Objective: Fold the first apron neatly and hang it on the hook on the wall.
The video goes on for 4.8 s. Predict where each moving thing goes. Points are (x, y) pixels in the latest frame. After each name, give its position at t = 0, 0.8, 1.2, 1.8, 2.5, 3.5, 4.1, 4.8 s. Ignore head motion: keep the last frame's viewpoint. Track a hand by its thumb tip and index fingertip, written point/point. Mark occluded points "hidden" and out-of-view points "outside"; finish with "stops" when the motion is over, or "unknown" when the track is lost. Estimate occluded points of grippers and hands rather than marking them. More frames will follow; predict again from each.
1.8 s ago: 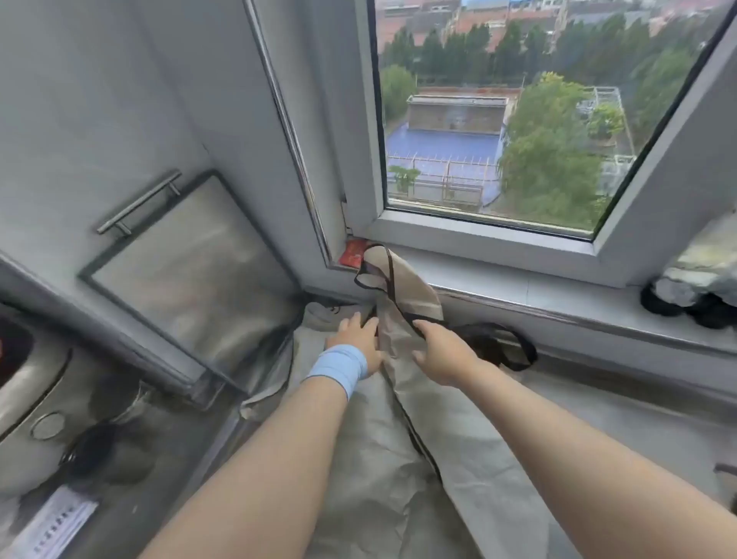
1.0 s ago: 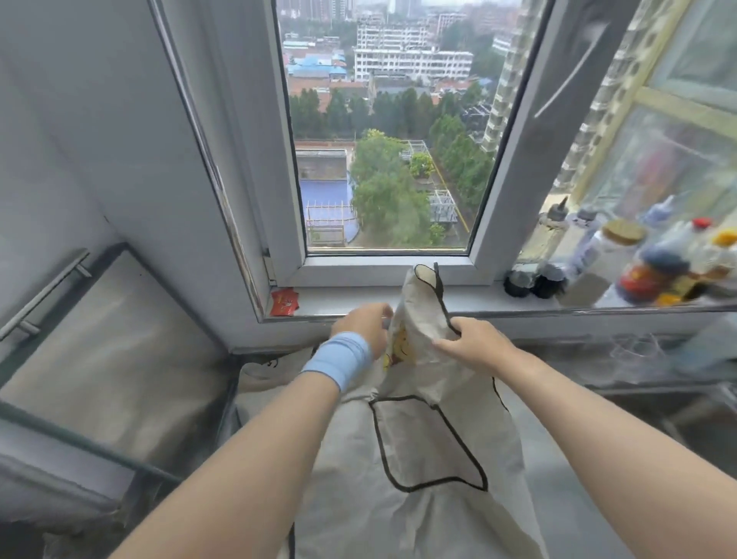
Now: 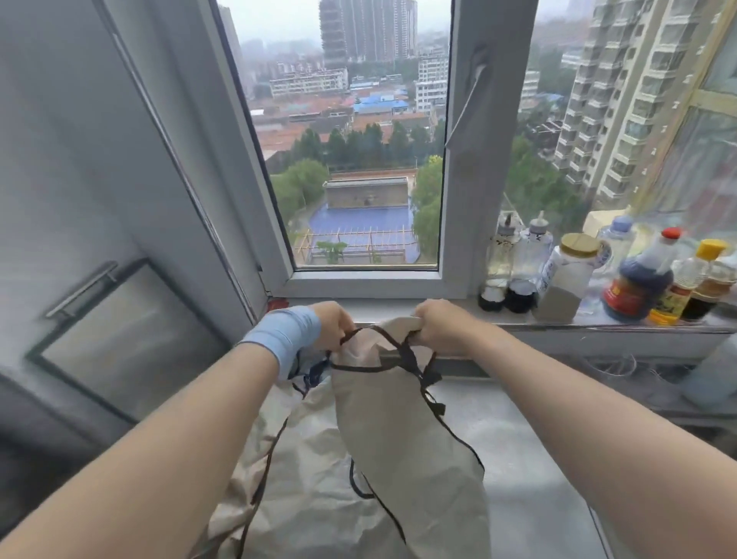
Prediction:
beige apron with black trim and straps: (386, 449) (267, 531) outside (401, 490) (426, 474) (368, 510) (368, 530) (404, 517)
left hand: (334, 341)/(352, 347) (123, 398)/(173, 404) (147, 412)/(160, 413) (316, 333)/(327, 326) (385, 418)/(395, 401) (285, 449)/(293, 425) (400, 545)/(410, 549) (408, 511)/(407, 493)
right hand: (406, 341)/(412, 337) (282, 396)/(266, 380) (295, 384)/(300, 395) (451, 328)/(441, 328) (430, 439)/(432, 422) (295, 476)/(294, 477) (480, 557)/outside outside/(455, 504)

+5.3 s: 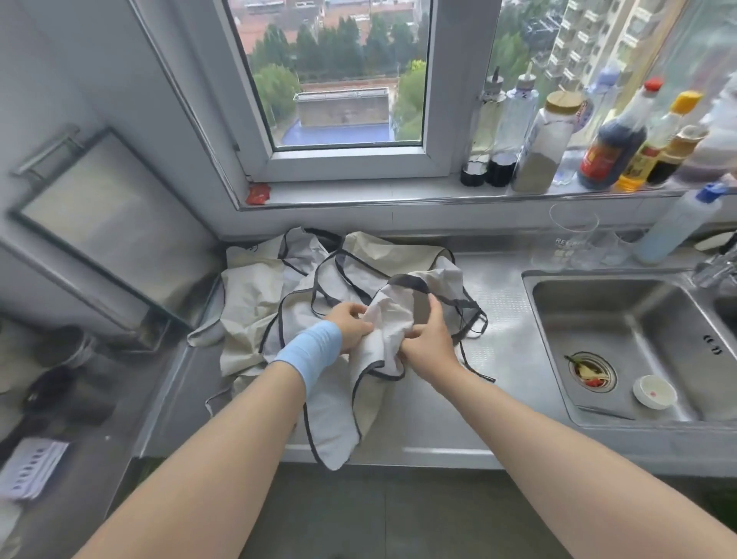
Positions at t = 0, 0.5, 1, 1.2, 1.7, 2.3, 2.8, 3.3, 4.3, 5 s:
beige apron with black trim and straps: (374, 334) (419, 365) (455, 385) (441, 374) (423, 339) (400, 340) (411, 301) (408, 312) (417, 344) (401, 377)
left hand: (376, 324)/(369, 313) (456, 423)/(460, 387) (433, 337)/(434, 331) (394, 288)/(398, 273) (373, 258)/(385, 256) (335, 257)/(341, 248) (340, 200)/(331, 191) (328, 272)/(321, 272) (302, 363)/(287, 375) (302, 421)/(288, 410)
right hand: (396, 341)/(430, 293) (524, 381)/(522, 382) (483, 342)/(471, 339) (453, 304)/(441, 298) (431, 290)/(421, 273) (408, 285)/(406, 284) (417, 180)/(416, 170) (367, 284)/(352, 271) (375, 373)/(366, 369) (392, 453)/(385, 440)

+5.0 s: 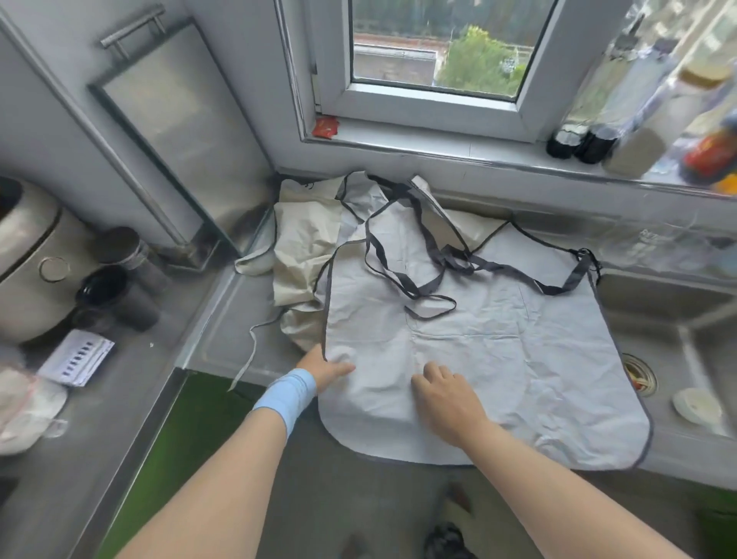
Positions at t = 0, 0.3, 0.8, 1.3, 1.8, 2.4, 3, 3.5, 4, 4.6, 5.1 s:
beige apron with black trim and straps: (461, 340) (494, 339) (522, 343) (516, 340) (504, 321) (484, 285) (478, 268) (462, 246) (437, 264) (445, 294) (454, 310)
left hand: (358, 364)/(338, 351) (399, 345)/(375, 301) (514, 376)/(500, 347) (466, 385)/(463, 365) (437, 255)/(444, 247) (429, 206)/(427, 204) (431, 213)/(429, 218) (401, 163)/(397, 167) (387, 194)/(397, 176) (420, 293)/(428, 266) (453, 349)/(440, 305)
right hand: (436, 412)/(431, 399) (437, 396)/(424, 392) (527, 361)/(524, 362) (511, 386)/(488, 357) (486, 267)/(472, 258) (452, 224)/(454, 222) (433, 177)/(433, 179) (436, 165)/(434, 157) (426, 241)/(430, 220) (452, 290)/(443, 271) (478, 343)/(477, 304)

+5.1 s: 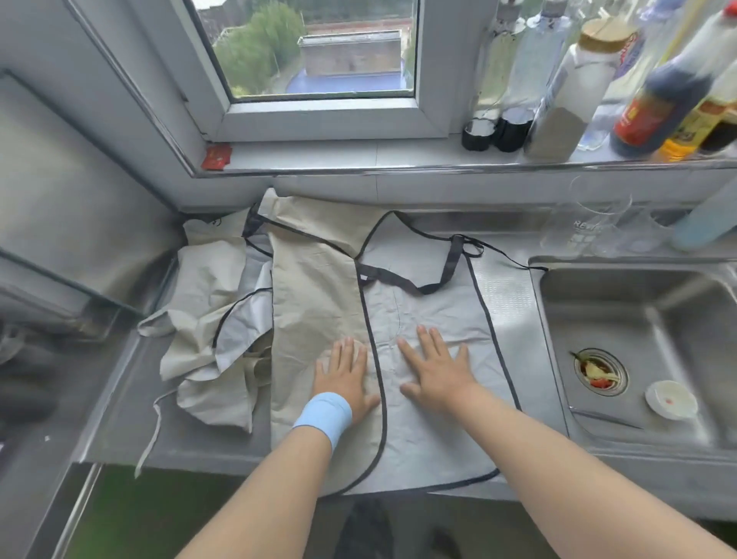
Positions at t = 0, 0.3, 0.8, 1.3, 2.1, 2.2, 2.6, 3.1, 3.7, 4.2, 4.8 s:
beige apron with black trim and straps: (374, 346) (385, 347) (381, 353) (337, 358) (323, 351) (324, 352) (366, 382) (365, 367) (362, 326) (354, 299) (347, 287)
left hand: (377, 391)/(360, 341) (392, 395)/(391, 364) (403, 411)/(402, 379) (373, 324)/(383, 346) (283, 397)/(258, 369) (290, 400)/(272, 374) (326, 393)/(320, 391) (337, 385)/(336, 374) (320, 250)/(337, 250) (318, 187)/(330, 192) (317, 168)/(316, 183)
right hand: (403, 381)/(400, 335) (459, 380)/(467, 342) (494, 400)/(497, 392) (382, 372)/(377, 335) (346, 426)/(332, 383) (350, 435)/(335, 390) (401, 402)/(391, 384) (394, 371)/(382, 352) (379, 254)/(362, 252) (350, 223)/(366, 211) (370, 214)/(359, 168)

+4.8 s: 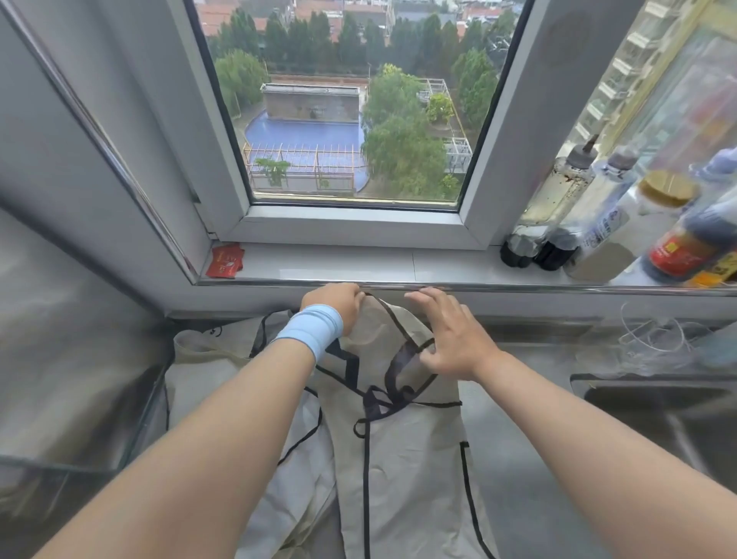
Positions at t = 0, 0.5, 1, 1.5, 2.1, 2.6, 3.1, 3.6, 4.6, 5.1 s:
beige apron with black trim and straps: (403, 444) (397, 433) (403, 438) (400, 443) (398, 430) (402, 437) (403, 442) (414, 456) (411, 453) (408, 461)
left hand: (358, 290)/(353, 302) (337, 290)/(327, 283) (341, 360)/(363, 354) (335, 373)/(335, 366) (313, 257)/(308, 252) (371, 379)/(366, 374) (362, 341)/(348, 327) (388, 395)/(404, 383) (395, 408)/(394, 402) (380, 425)/(385, 426)
right hand: (424, 350)/(410, 296) (435, 266)/(446, 297) (421, 341)/(413, 342) (407, 371)/(400, 372) (419, 248)/(416, 236) (407, 359)/(388, 346) (393, 300)/(385, 280) (446, 405)/(446, 408) (411, 365)/(417, 374) (424, 419)/(414, 392)

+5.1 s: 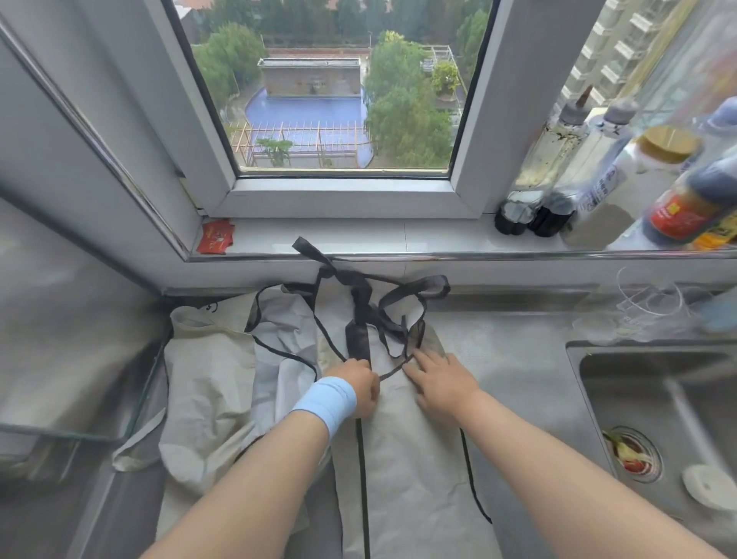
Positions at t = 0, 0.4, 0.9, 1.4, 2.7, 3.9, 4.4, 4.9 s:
beige apron with black trim and straps: (401, 426) (409, 460) (416, 500) outside (411, 464) (423, 462) (459, 526) (451, 475)
left hand: (372, 393)/(378, 394) (367, 443)/(372, 425) outside outside (408, 502)/(396, 445) outside/(417, 541) (435, 504)/(441, 487) (409, 389)/(410, 372)
right hand: (416, 387)/(407, 362) (429, 462)/(411, 424) outside outside (467, 509)/(436, 457) outside (491, 456)/(471, 453) (489, 340)/(495, 355)

